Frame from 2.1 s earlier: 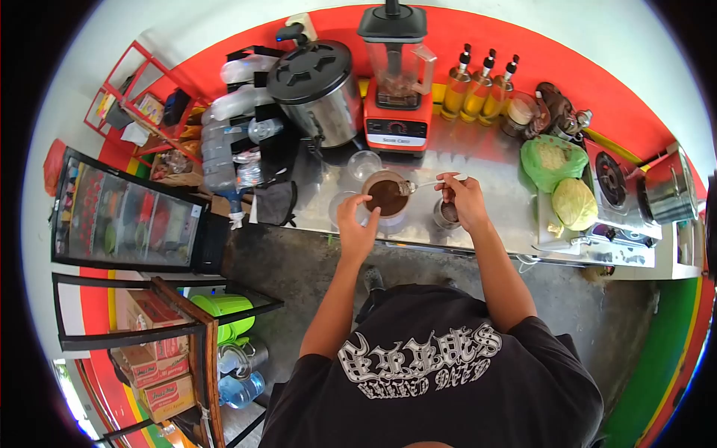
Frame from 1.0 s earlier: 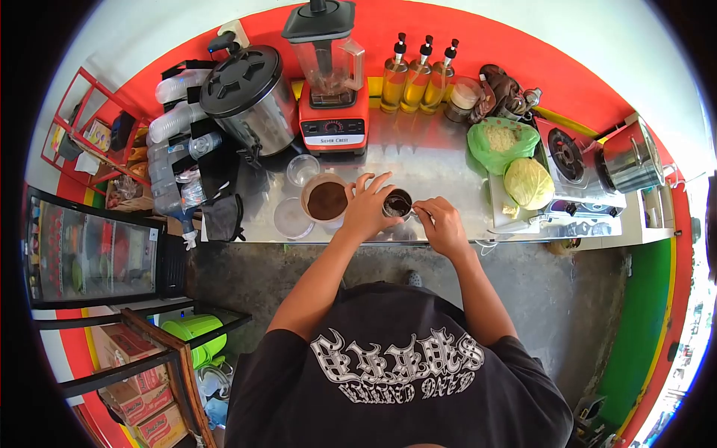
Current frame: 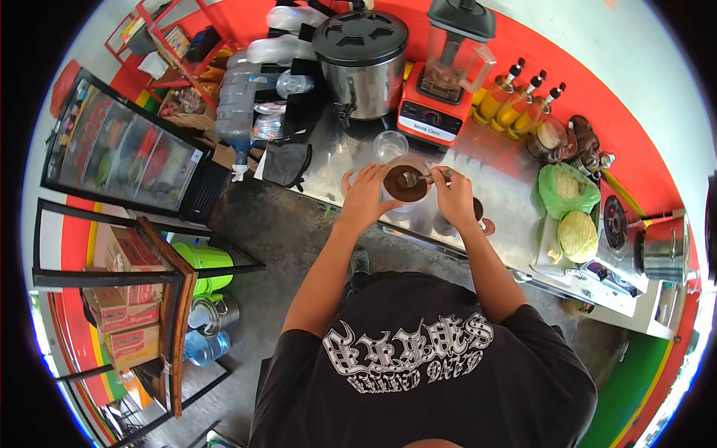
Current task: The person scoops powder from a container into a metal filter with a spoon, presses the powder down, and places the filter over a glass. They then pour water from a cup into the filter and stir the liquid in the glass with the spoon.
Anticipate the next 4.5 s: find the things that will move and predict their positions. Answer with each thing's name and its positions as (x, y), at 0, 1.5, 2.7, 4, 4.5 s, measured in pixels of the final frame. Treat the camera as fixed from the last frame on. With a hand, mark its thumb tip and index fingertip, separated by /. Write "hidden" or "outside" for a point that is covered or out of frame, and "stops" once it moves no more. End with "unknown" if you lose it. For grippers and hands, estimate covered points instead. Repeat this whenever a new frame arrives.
metal spoon: (428, 177) (443, 179) (485, 216) (433, 180) (433, 180)
left hand: (399, 203)/(386, 164) (399, 200)/(392, 161) (464, 228)/(475, 196) (416, 200)/(419, 165) (459, 236)/(471, 188)
right hand: (434, 167)/(431, 168) (461, 173)/(451, 177) (495, 217)/(494, 214) (458, 181)/(460, 175) (492, 226)/(495, 219)

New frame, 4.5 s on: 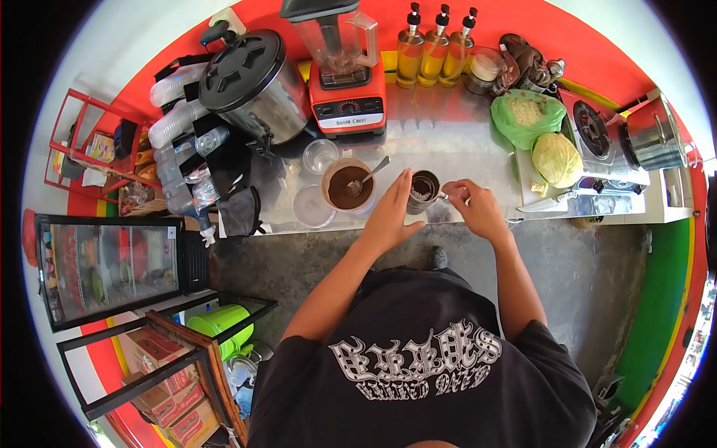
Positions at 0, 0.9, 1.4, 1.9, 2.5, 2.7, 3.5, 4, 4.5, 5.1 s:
metal coffee filter cup: (422, 188) (415, 192) (416, 190) (410, 190) (411, 192) (411, 193) (411, 192) (416, 190) (459, 164) (464, 176)
left hand: (422, 218)/(412, 167) (427, 210)/(418, 184) (426, 208)/(418, 188) (425, 207)/(423, 192) (422, 206)/(418, 180) (424, 207)/(419, 178) (417, 203)/(416, 186) (420, 219)/(418, 189) (476, 200)/(476, 153) (484, 209)/(485, 164)
right hand: (452, 195)/(454, 184) (437, 199)/(442, 207) (441, 196)/(444, 204) (433, 200)/(437, 208) (433, 203)/(437, 209) (434, 205)/(438, 212) (434, 201)/(440, 209) (442, 193)/(446, 209) (499, 176)/(493, 200) (508, 194)/(502, 214)

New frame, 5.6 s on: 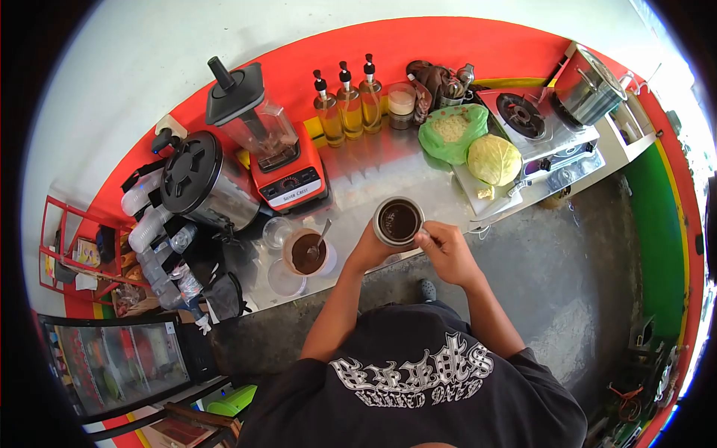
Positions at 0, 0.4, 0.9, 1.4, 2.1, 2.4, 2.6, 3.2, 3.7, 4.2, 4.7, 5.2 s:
metal coffee filter cup: (398, 222) (389, 225) (376, 226) (386, 226) (379, 235) (376, 227) (378, 235) (388, 241) (379, 231) (413, 224) (459, 219) (473, 218)
left hand: (417, 244)/(408, 210) (406, 248)/(397, 213) (396, 251)/(393, 226) (400, 254)/(394, 222) (399, 255)/(384, 208) (397, 249)/(380, 203) (394, 255)/(381, 207) (400, 268)/(390, 225) (399, 250)/(377, 213) (430, 248)/(412, 207) (472, 239)/(458, 211) (490, 231)/(471, 205)
right hand: (414, 232)/(427, 241) (407, 231)/(421, 243) (389, 230)/(399, 241) (404, 229)/(408, 242) (397, 226)/(407, 243) (392, 217)/(405, 236) (394, 231)/(408, 245) (399, 241)/(415, 256) (398, 232)/(409, 241) (438, 217)/(443, 228) (478, 216)/(485, 229) (494, 215)/(499, 223)

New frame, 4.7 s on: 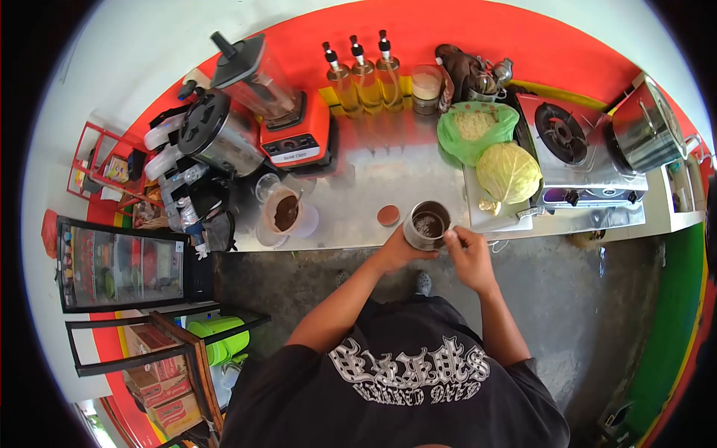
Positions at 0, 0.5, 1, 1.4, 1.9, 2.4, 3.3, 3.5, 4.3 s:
metal coffee filter cup: (428, 225) (443, 229) (443, 240) (432, 233) (428, 218) (418, 218) stops
left hand: (438, 251)/(435, 216) (461, 250)/(454, 214) (454, 263)/(456, 216) (445, 254)/(443, 203) (440, 240)/(433, 195) (432, 240)/(425, 190) (428, 240)/(420, 198) (429, 241)/(427, 208) (426, 243)/(419, 210)
right hand: (446, 229)/(453, 246) (459, 234)/(469, 246) (458, 226)/(467, 226) (449, 224)/(457, 216) (449, 208)/(457, 204) (437, 209)/(442, 212) (438, 209)/(440, 217) (442, 216)/(443, 224) (435, 231)/(439, 237)

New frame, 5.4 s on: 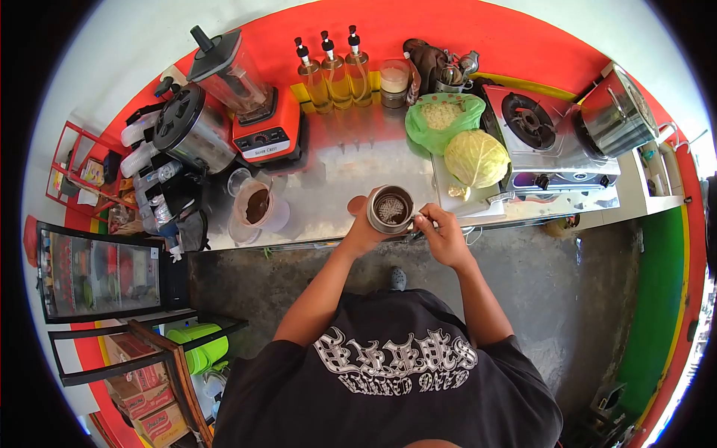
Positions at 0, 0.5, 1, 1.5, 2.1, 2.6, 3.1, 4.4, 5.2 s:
metal spoon: (269, 193) (269, 193) (269, 193) (269, 193) (269, 193) (269, 193) (269, 193) (276, 193) (261, 171)
metal coffee filter cup: (391, 209) (383, 208) (365, 216) (376, 210) (370, 207) (340, 202) (281, 206) (204, 232) (223, 223)
left hand: (407, 229)/(400, 196) (401, 227)/(389, 193) (387, 237)/(371, 198) (397, 231)/(379, 191) (394, 224)/(377, 182) (362, 219)/(343, 178) (295, 231)/(281, 185) (218, 243)/(203, 219) (237, 239)/(220, 207)
right hand: (415, 217)/(417, 223) (414, 205)/(418, 215) (385, 224)/(391, 228) (397, 187)/(395, 189) (383, 179)/(383, 180) (351, 179)/(353, 180) (293, 195)/(293, 190) (286, 175)/(283, 181) (274, 152)/(270, 158)

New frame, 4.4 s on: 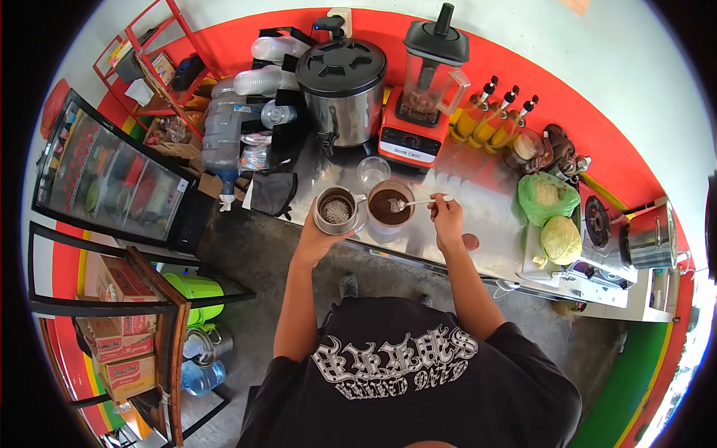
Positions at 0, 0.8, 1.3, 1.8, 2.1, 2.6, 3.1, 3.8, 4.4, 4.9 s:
metal spoon: (418, 203) (444, 185) (422, 198) (409, 213) (421, 206) (415, 196) (410, 204) stops
metal coffee filter cup: (336, 211) (367, 211) (375, 212) (376, 214) (376, 217) (361, 230) (406, 249) (450, 234) stops
left hand: (355, 231)/(338, 195) (381, 236)/(369, 194) (392, 236)/(377, 192) (393, 238)/(375, 195) (395, 239)/(376, 198) (378, 250)/(364, 217) (413, 274)/(408, 229) (458, 252)/(456, 221) (447, 250)/(448, 229) (445, 249)/(446, 228)
right hand: (437, 192)/(429, 195) (472, 178)/(461, 179) (447, 187)/(434, 189) (423, 215)/(419, 212) (431, 209)/(425, 205) (430, 187)/(421, 188) (449, 225)/(446, 218) (464, 246)/(463, 244) (465, 242)/(464, 251) (461, 242)/(461, 250)

